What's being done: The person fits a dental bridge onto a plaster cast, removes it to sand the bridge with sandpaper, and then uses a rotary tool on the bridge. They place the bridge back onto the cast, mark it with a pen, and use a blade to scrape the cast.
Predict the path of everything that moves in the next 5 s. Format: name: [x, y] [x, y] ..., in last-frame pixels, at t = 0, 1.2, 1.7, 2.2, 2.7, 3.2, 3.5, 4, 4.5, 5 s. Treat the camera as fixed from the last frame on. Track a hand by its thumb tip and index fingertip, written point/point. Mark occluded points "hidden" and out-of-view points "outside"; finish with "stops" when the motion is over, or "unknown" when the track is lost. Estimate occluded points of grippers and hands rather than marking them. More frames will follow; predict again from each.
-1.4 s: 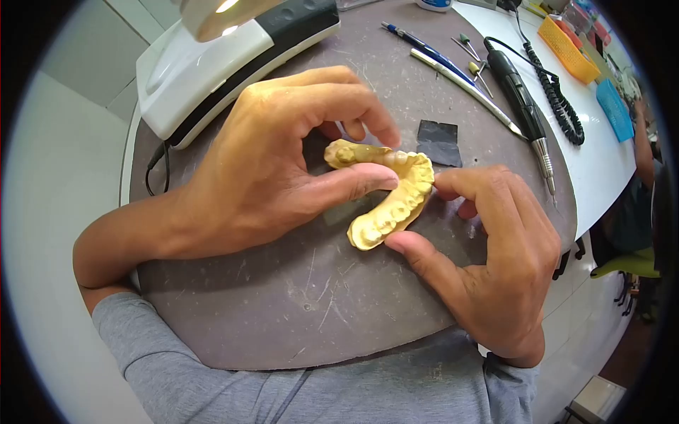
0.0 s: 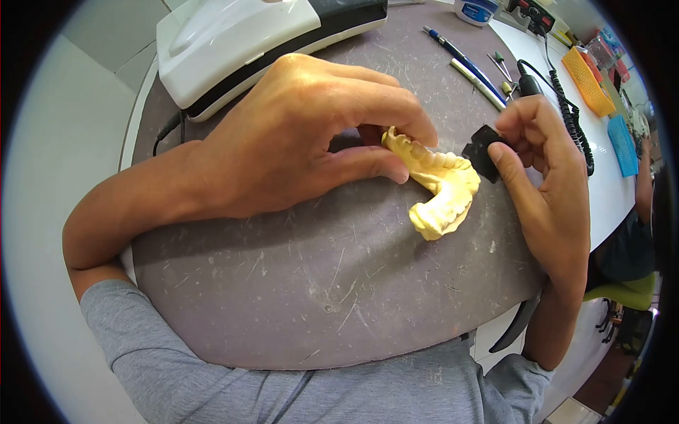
yellow plaster dental cast: [450, 188] [437, 205] stops
tooth-coloured dental bridge: [433, 157] hidden hidden [434, 169] [434, 177] [430, 175] [432, 174] stops
small dark sandpaper square: [485, 153] [518, 155] [483, 117] [482, 176] [464, 184] [459, 185] [453, 183] [452, 173] [444, 168] [425, 163]
left hand: [396, 175]/[420, 137] [449, 185]/[452, 134] [441, 171]/[433, 123] [423, 178]/[411, 157] [419, 177]/[413, 157] [414, 180]/[408, 161] [412, 178]/[405, 162] [415, 177]/[407, 165] [413, 177]/[405, 164] [416, 174]/[405, 158]
right hand: [498, 151]/[493, 133] [514, 150]/[516, 134] [516, 121]/[516, 93] [527, 172]/[525, 160] [509, 183]/[506, 168] [507, 184]/[503, 170] [503, 184]/[501, 169] [502, 171]/[499, 158] [493, 167]/[492, 154] [500, 190]/[530, 90]

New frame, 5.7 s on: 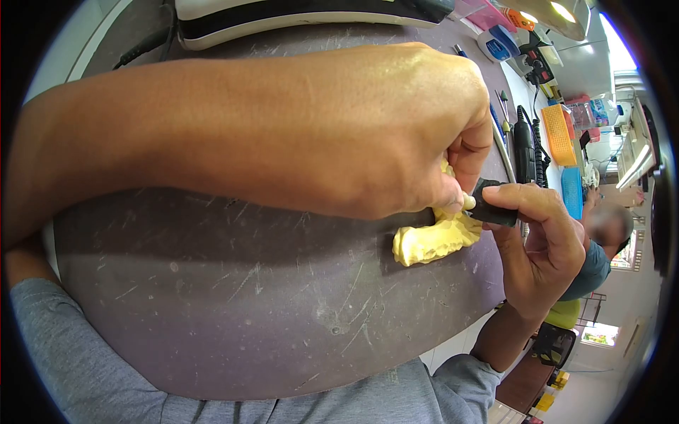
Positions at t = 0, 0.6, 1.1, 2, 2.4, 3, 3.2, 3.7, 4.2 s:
tooth-coloured dental bridge: [466, 199] [466, 199] [466, 200] [489, 192] [507, 117] [520, 275] [504, 287] [497, 291] [504, 291]
small dark sandpaper square: [492, 204] [494, 197] [495, 195] [490, 168] [487, 155] stops
black and silver rotary handpiece: [524, 160] [524, 160] [524, 160] [524, 160] [526, 172] [557, 357] [515, 379] [504, 384] [502, 379]
left hand: [449, 200]/[435, 181] [451, 200]/[436, 177] [450, 200]/[433, 176] [479, 204]/[462, 182] [532, 109]/[499, 129] [513, 291]/[526, 270] [488, 312]/[504, 285] [482, 314]/[497, 285] [486, 305]/[501, 283]
right hand: [492, 214]/[492, 189] [491, 209]/[493, 196] [492, 203]/[496, 191] [545, 184]/[548, 166] [518, 186]/[528, 216] [546, 368]/[560, 305] [473, 359]/[540, 337] [484, 356]/[530, 336] [466, 344]/[531, 336]

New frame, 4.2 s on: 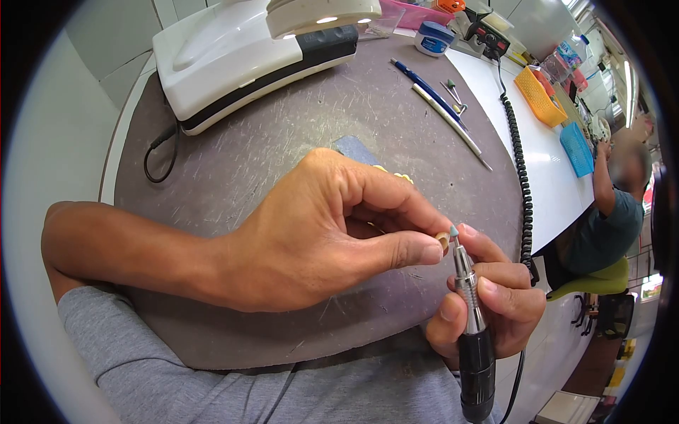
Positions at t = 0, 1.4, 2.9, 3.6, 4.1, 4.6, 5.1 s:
tooth-coloured dental bridge: [441, 242] [442, 238] [443, 241] [364, 140] [337, 116] [347, 125] [379, 154]
black and silver rotary handpiece: [474, 335] [475, 332] [487, 325] [503, 132] [464, 119] stops
left hand: [422, 257]/[439, 236] [423, 251]/[439, 235] [423, 257]/[438, 238] [370, 156]/[369, 142] [354, 135]/[352, 112] [355, 141]/[356, 79] [358, 169]/[363, 104]
right hand: [421, 301]/[489, 280] [427, 299]/[492, 277] [448, 299]/[502, 268] [499, 147]/[509, 149] [383, 134]/[360, 104] [384, 132]/[381, 103] [407, 165]/[400, 148]

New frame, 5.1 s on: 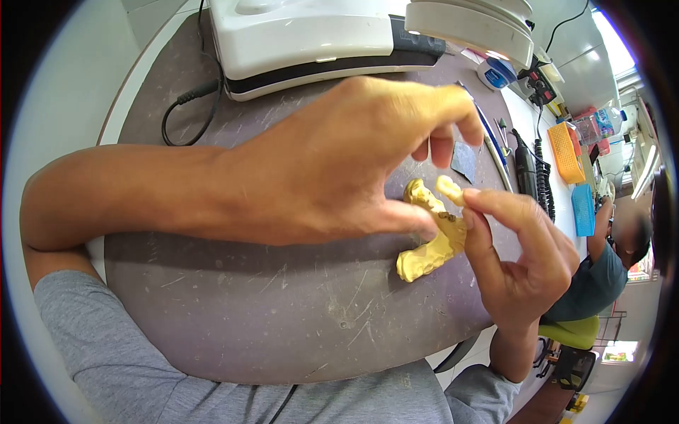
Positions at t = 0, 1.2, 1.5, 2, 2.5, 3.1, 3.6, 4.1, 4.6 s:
yellow plaster dental cast: [446, 237] [440, 237] [441, 237] [450, 234] [433, 235] [434, 234] [433, 234] [437, 233] [454, 222]
tooth-coloured dental bridge: [453, 192] [438, 206] [438, 205] [445, 208] [444, 208] [444, 208] [444, 207] [445, 210] [441, 195]
left hand: [434, 204]/[463, 140] [422, 207]/[446, 165] [416, 205]/[451, 167] [426, 225]/[464, 188] [431, 214]/[450, 201] [433, 218]/[453, 206] [435, 218]/[452, 207] [416, 217]/[455, 189] [417, 207]/[463, 185]
right hand: [474, 210]/[479, 196] [454, 222]/[467, 211] [456, 219]/[467, 209] [474, 259]/[506, 211] [491, 266]/[508, 240] [492, 266]/[501, 245] [491, 264]/[497, 246] [431, 300]/[496, 222] [445, 260]/[481, 214]

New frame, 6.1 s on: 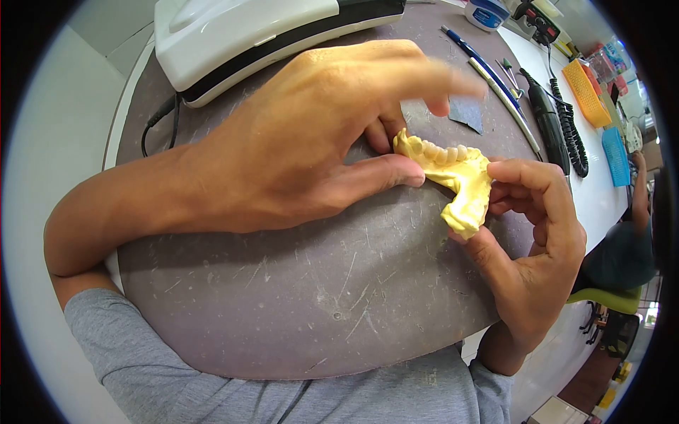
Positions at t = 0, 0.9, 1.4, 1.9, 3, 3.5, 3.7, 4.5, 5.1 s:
yellow plaster dental cast: [467, 182] [452, 216] [444, 232] [440, 227] [504, 192] [496, 143] [488, 150] [481, 150] [482, 151]
tooth-coloured dental bridge: [437, 153] hidden hidden hidden [479, 150] [468, 150] [488, 165] [490, 173] [488, 175]
right hand: [457, 227]/[495, 172] [476, 217]/[484, 197] [456, 212]/[469, 203] [451, 214]/[466, 197] [535, 199]/[511, 153] [521, 161]/[509, 111] [515, 133]/[498, 88] [508, 166]/[496, 140] [489, 189]/[498, 140]

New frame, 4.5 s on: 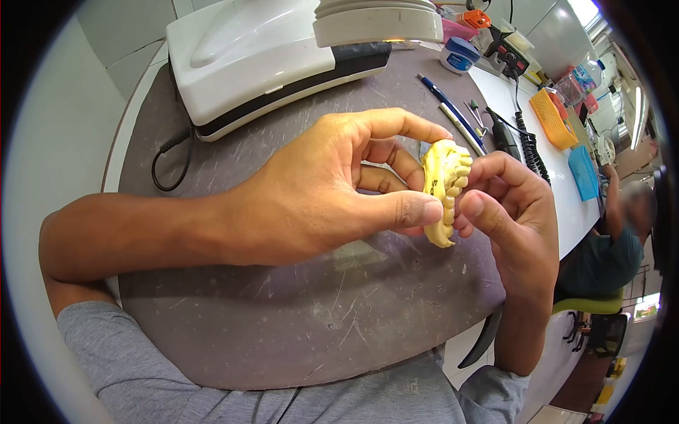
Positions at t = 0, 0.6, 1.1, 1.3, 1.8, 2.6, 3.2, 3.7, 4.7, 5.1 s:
yellow plaster dental cast: [442, 188] [443, 188] [441, 190] [443, 192] [441, 193] [439, 194] [440, 192] [441, 192] [405, 174] [415, 219]
small dark sandpaper square: hidden hidden hidden hidden hidden hidden hidden hidden [447, 146] [476, 156]
left hand: [441, 214]/[447, 145] [440, 214]/[444, 146] [442, 223]/[444, 148] [439, 240]/[447, 151] [439, 242]/[448, 152] [437, 240]/[444, 154] [441, 235]/[448, 149] [439, 237]/[446, 150] [372, 180]/[418, 180] [399, 234]/[402, 206]
right hand: [463, 198]/[456, 178] [449, 217]/[458, 178] [456, 217]/[450, 189] [445, 223]/[447, 196] [447, 215]/[450, 203] [446, 211]/[453, 203] [448, 212]/[459, 199] [439, 229]/[454, 201] [451, 161]/[441, 126] [491, 176]/[486, 149]

